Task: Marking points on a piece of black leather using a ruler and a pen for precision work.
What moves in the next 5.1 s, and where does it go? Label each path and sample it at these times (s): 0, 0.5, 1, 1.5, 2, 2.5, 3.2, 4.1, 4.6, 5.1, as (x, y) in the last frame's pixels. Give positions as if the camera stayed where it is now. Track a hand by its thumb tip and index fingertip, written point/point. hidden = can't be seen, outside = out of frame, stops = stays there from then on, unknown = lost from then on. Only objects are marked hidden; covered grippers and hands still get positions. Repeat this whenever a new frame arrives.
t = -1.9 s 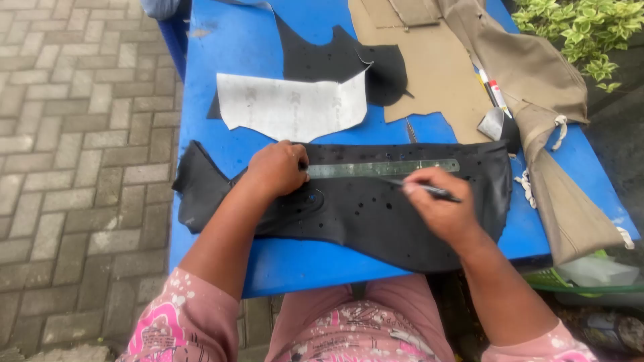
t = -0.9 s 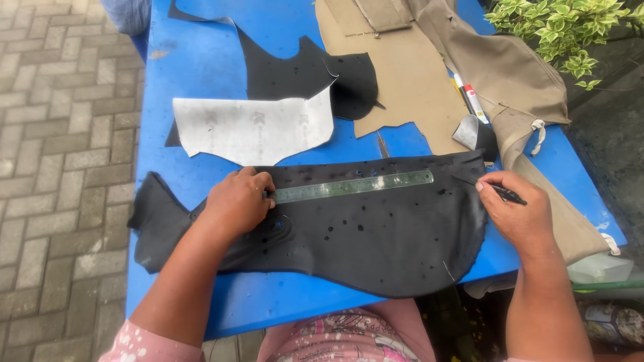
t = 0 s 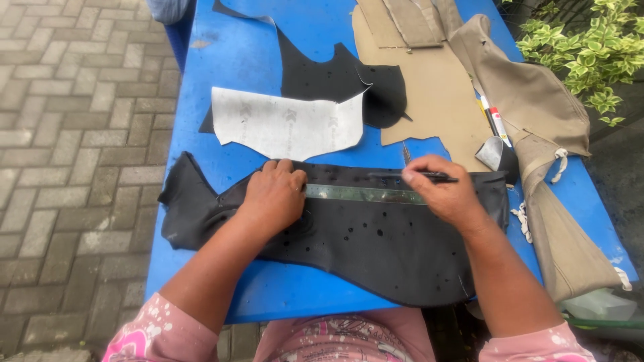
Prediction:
black pen: (415, 177) (410, 178) (491, 178) (463, 153) (390, 174) (384, 180) (482, 176) (383, 199) (406, 201) (490, 186)
left hand: (300, 196)/(297, 184) (329, 207)/(332, 191) (331, 203)/(337, 187) (331, 204)/(334, 190) (354, 233)/(343, 201) (353, 234)/(343, 198) (350, 227)/(344, 196) (314, 200)/(313, 192) (313, 201)/(312, 193) (313, 193)/(309, 199)
right hand: (405, 172)/(404, 170) (400, 173)/(399, 173) (484, 171)/(476, 169) (443, 156)/(445, 150) (385, 182)/(385, 178) (381, 178)/(378, 176) (472, 175)/(469, 176) (371, 203)/(373, 199) (396, 209)/(397, 206) (479, 189)/(480, 188)

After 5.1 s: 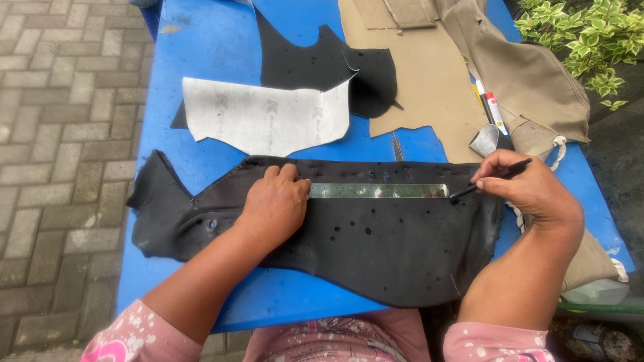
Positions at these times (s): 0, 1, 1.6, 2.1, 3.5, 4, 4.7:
black pen: (490, 179) (483, 164) (361, 198) (383, 198) (393, 180) (491, 172) (414, 186)
right hand: (479, 182)/(479, 181) (471, 164)/(469, 157) (351, 204)/(354, 198) (372, 201)/(375, 199) (383, 182)/(384, 177) (482, 173)/(481, 171) (405, 188)/(400, 187)

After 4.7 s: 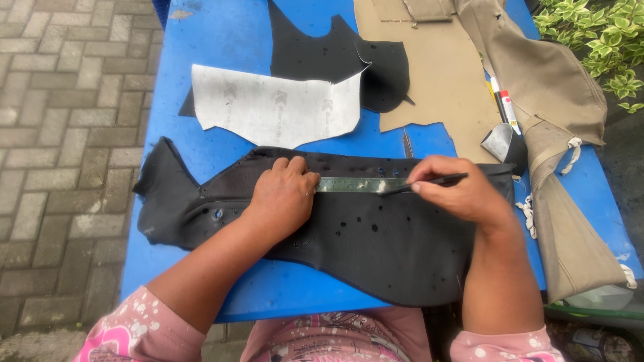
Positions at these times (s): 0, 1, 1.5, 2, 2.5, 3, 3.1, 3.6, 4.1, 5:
black pen: (424, 185) (455, 161) (366, 186) (481, 177) (424, 179) (465, 188) (487, 188) (470, 155) (375, 165) (367, 168)
left hand: (308, 183)/(307, 189) (307, 192)/(307, 186) (306, 192)/(306, 187) (307, 184)/(307, 185) (306, 185)/(306, 190) (307, 184)/(307, 188) (307, 185)/(307, 188) (310, 184)/(307, 189) (283, 190)/(281, 169) (286, 187)/(283, 171)
right hand: (415, 186)/(409, 185) (442, 157)/(447, 150) (363, 189)/(358, 180) (478, 174)/(470, 175) (413, 184)/(408, 178) (461, 190)/(456, 189) (484, 188)/(481, 188) (472, 159)/(476, 151) (369, 173)/(371, 157) (361, 168)/(360, 165)

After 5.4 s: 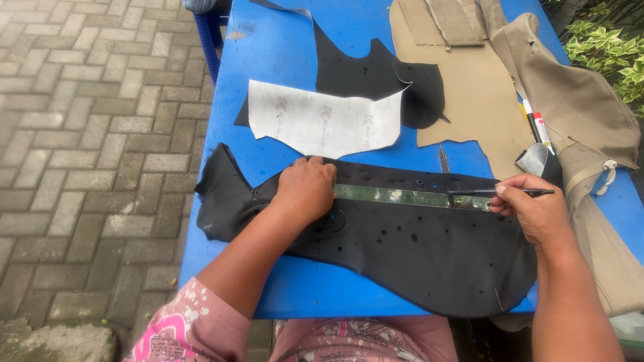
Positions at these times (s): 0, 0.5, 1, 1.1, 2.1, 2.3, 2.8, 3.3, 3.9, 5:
black pen: (500, 192) (542, 204) (409, 212) (402, 211) (520, 228) (542, 229) (435, 203) (497, 206) (493, 209) (486, 211)
left hand: (331, 190)/(329, 182) (331, 190)/(330, 183) (329, 194)/(329, 181) (329, 194)/(330, 181) (330, 190)/(334, 185) (329, 190)/(333, 185) (335, 192)/(345, 185) (330, 192)/(344, 186) (330, 191)/(343, 184) (328, 197)/(341, 192)
right hand: (499, 187)/(496, 188) (542, 200)/(536, 199) (401, 214)/(401, 203) (393, 214)/(394, 204) (517, 227)/(514, 223) (538, 228)/(536, 223) (429, 207)/(428, 198) (492, 208)/(489, 200) (487, 209)/(487, 201) (482, 211)/(478, 204)

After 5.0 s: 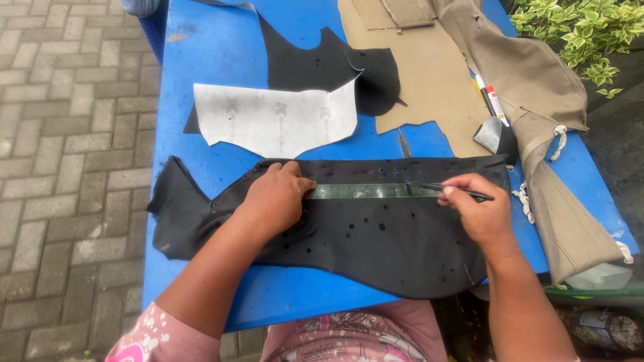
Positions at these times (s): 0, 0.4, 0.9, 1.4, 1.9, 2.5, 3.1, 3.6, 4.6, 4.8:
black pen: (450, 190) (504, 202) (496, 212) (359, 222) (438, 213) (512, 208) (488, 200) (391, 201) (466, 201) (435, 190)
right hand: (446, 190)/(442, 184) (500, 197)/(494, 195) (494, 205)/(490, 205) (360, 229)/(353, 221) (440, 219)/(434, 211) (513, 210)/(509, 203) (487, 201)/(484, 193) (391, 205)/(384, 197) (468, 205)/(463, 195) (430, 201)/(434, 184)

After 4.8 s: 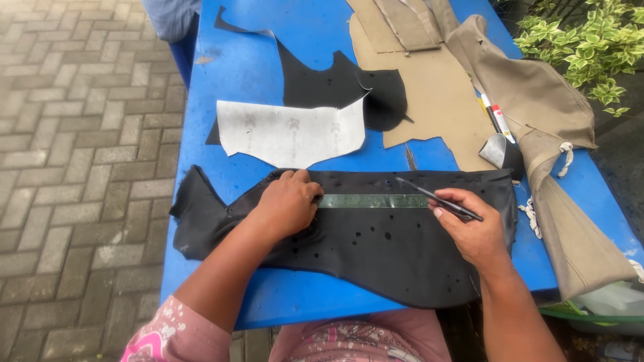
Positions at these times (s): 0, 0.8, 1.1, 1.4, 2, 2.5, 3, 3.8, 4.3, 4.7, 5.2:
black pen: (440, 199) (391, 189) (387, 192) (374, 204) (449, 210) (470, 225) (429, 233) (470, 230) (385, 222) (435, 207) (488, 212)
right hand: (434, 209)/(439, 193) (381, 187)/(379, 183) (382, 193)/(377, 190) (369, 208)/(364, 205) (443, 211)/(442, 206) (464, 225)/(467, 217) (424, 237)/(425, 228) (464, 228)/(466, 222) (371, 223)/(370, 214) (432, 204)/(431, 202) (484, 203)/(482, 201)

